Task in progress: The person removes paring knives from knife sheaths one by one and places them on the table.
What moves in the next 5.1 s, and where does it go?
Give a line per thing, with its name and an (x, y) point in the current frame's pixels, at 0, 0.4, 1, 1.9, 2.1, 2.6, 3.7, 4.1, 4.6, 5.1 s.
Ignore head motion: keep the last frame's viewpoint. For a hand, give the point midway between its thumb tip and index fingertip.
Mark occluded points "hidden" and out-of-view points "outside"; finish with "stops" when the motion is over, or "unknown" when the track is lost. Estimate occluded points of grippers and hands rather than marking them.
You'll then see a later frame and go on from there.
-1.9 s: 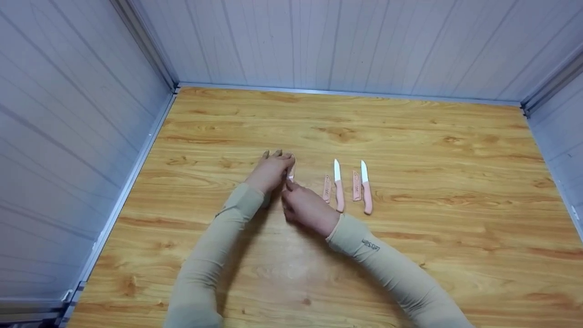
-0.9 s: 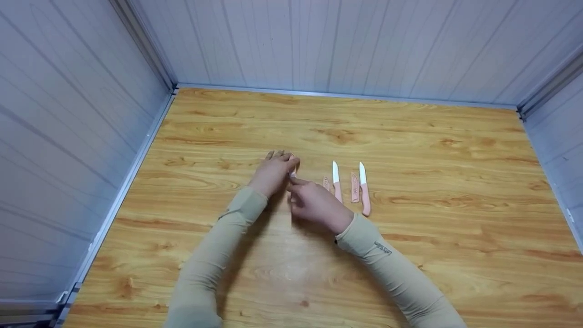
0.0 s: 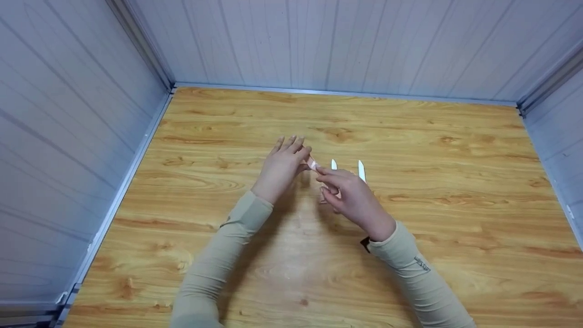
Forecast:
pink paring knife: (318, 170) (327, 170) (345, 174) (361, 178) stops
pink knife sheath: (308, 159) (312, 160) (327, 170) (345, 177) (348, 179) (350, 179) (349, 180) (346, 180) stops
left hand: (307, 157) (309, 162) (323, 168) (347, 174) stops
right hand: (317, 181) (328, 178) (347, 180) (363, 177) stops

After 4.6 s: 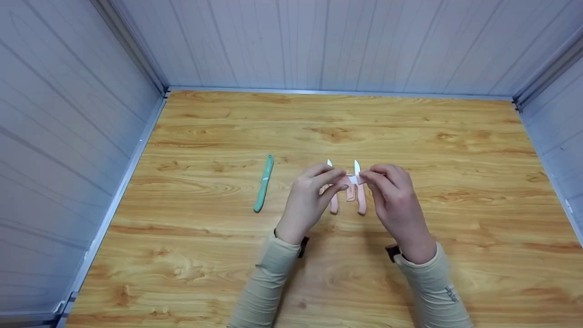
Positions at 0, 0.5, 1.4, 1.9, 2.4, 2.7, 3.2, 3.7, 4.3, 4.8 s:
pink knife sheath: (338, 181) (337, 181) (333, 181) (331, 181) (329, 182) (329, 181) (328, 182) (329, 182) (328, 182) (323, 179)
left hand: (344, 178) (342, 179) (337, 179) (336, 180) (335, 180) (335, 181) (334, 180) (334, 180) (333, 180) (328, 177)
right hand: (361, 176) (361, 177) (362, 179) (362, 179) (362, 180) (363, 181) (366, 181) (367, 181) (370, 181) (375, 179)

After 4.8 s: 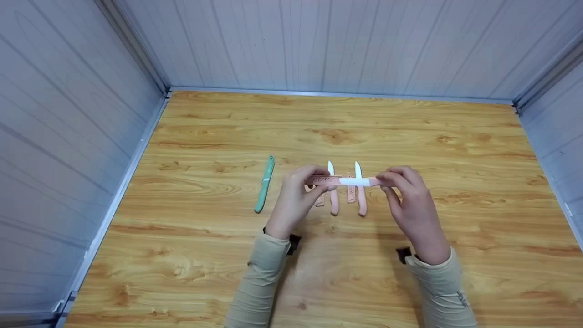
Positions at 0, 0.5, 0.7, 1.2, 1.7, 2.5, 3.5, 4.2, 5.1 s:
pink paring knife: (372, 181) (376, 180) (378, 180) (384, 178) (377, 185) (393, 188) (398, 190) stops
pink knife sheath: (324, 180) (319, 178) (319, 178) (326, 179) (330, 182) (354, 193) (377, 184) (383, 189) (383, 192)
left hand: (329, 178) (323, 176) (324, 177) (327, 176) (330, 179) (349, 186) (373, 179) (380, 185) (378, 188)
right hand: (376, 180) (381, 180) (383, 180) (382, 179) (376, 183) (389, 187) (394, 187) (393, 188) (390, 189)

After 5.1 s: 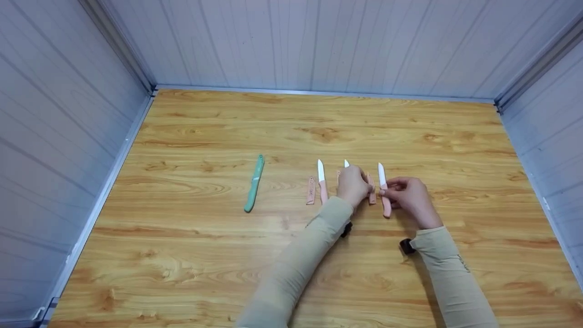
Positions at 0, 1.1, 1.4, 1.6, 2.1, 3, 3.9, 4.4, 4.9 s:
left hand: (367, 185) (368, 182) (364, 183) (357, 183) (340, 175) (287, 168) (259, 163) (263, 164) (264, 165)
right hand: (378, 186) (384, 183) (385, 183) (381, 186) (356, 190) (305, 198) (266, 206) (250, 214) (250, 212)

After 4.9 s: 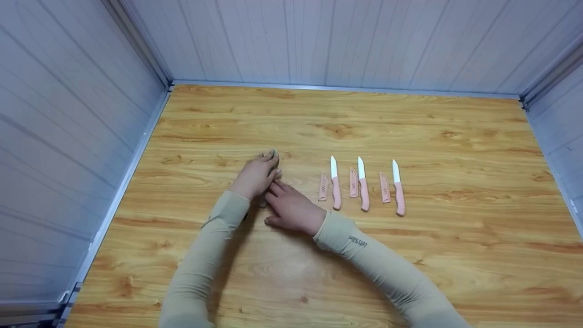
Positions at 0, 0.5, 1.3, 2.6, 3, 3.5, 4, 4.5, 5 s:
green paring knife: (269, 185) (273, 182) (273, 185) (286, 180) (295, 181) (305, 181) (315, 182) (326, 186) (339, 186)
green knife sheath: (274, 161) (275, 164) (275, 167) (279, 166) (283, 169) (290, 174) (299, 178) (310, 183) (323, 185)
left hand: (277, 160) (274, 162) (273, 164) (278, 164) (282, 167) (291, 171) (303, 175) (312, 179) (325, 181)
right hand: (262, 206) (268, 202) (267, 201) (281, 191) (292, 190) (309, 190) (323, 193) (336, 193) (352, 190)

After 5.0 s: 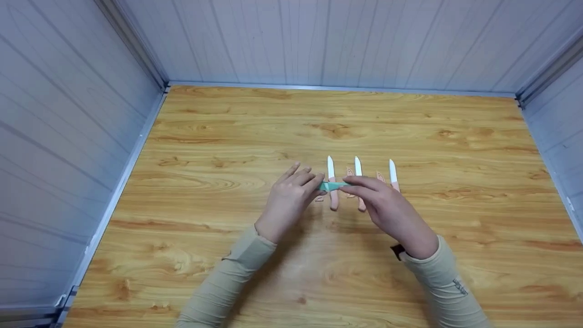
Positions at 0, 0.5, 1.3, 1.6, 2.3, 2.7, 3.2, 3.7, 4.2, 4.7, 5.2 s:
green paring knife: (334, 186) (344, 180) (356, 175) stops
green knife sheath: (319, 186) (329, 181) (338, 176) (337, 176) (335, 174) stops
left hand: (321, 182) (334, 177) (344, 174) (343, 175) (337, 173) stops
right hand: (348, 190) (357, 182) (364, 175) stops

